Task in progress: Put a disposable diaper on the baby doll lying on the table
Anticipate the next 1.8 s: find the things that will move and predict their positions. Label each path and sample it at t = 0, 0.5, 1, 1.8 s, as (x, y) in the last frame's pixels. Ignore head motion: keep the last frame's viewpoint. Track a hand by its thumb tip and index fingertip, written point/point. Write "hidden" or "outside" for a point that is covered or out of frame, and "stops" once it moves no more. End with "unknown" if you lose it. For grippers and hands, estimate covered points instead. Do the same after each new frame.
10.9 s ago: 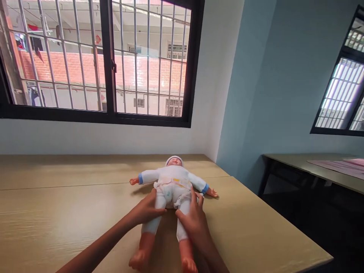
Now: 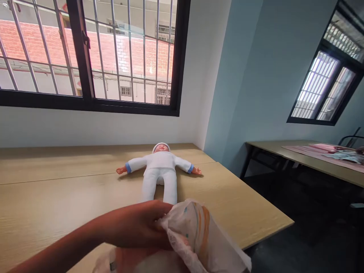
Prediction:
white disposable diaper: (193, 241) (210, 207) (216, 194) (216, 206)
left hand: (166, 244)/(177, 241) (115, 220)/(149, 197) (117, 232)/(160, 213) (141, 232)/(170, 221)

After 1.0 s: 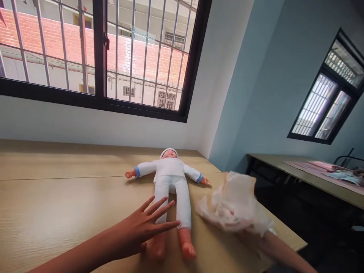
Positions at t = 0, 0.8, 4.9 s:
white disposable diaper: (234, 206) (238, 220) hidden
left hand: (136, 242)/(180, 224) (159, 243)/(191, 233) unknown
right hand: (241, 238)/(237, 216) (199, 239)/(190, 235) unknown

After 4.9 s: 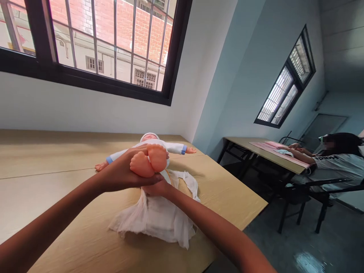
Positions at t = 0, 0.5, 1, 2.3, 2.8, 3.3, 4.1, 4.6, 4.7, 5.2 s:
baby doll in white outfit: hidden (152, 157) (156, 162) (157, 165) stops

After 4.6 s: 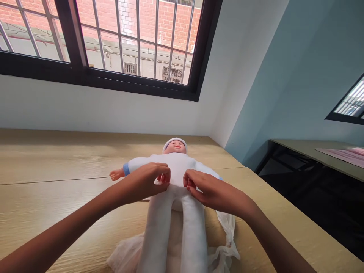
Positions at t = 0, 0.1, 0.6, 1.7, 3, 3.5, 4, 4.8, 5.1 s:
left hand: (166, 183)/(164, 188) (166, 185)/(163, 190) (163, 191)/(162, 197) (165, 192)/(165, 197) (167, 194)/(168, 201) (171, 196)/(170, 198) (176, 195)/(169, 191) (176, 196)/(171, 189) (177, 197)/(173, 188)
right hand: (194, 187)/(190, 191) (193, 189)/(189, 193) (191, 194)/(187, 199) (191, 194)/(186, 199) unknown

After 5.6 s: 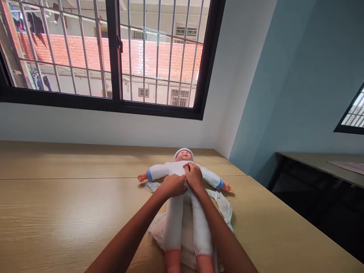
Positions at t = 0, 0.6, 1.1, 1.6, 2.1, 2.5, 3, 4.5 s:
baby doll in white outfit: (185, 188) (186, 185) (187, 186) (189, 187) (189, 181) stops
white disposable diaper: (188, 224) (188, 224) (188, 224) (188, 224) (198, 215) (198, 187) (194, 180) (196, 181)
left hand: (187, 187)/(183, 183) (190, 223)/(192, 211) (182, 229)/(177, 230) (177, 235)/(177, 235) (183, 213)/(185, 215) (184, 175)/(183, 180) unknown
right hand: (187, 167)/(184, 168) (190, 222)/(189, 224) (212, 227)/(193, 218) (210, 236)/(196, 230) (206, 212)/(204, 207) (208, 181)/(204, 181) (202, 173)/(204, 174) (207, 172)/(207, 173)

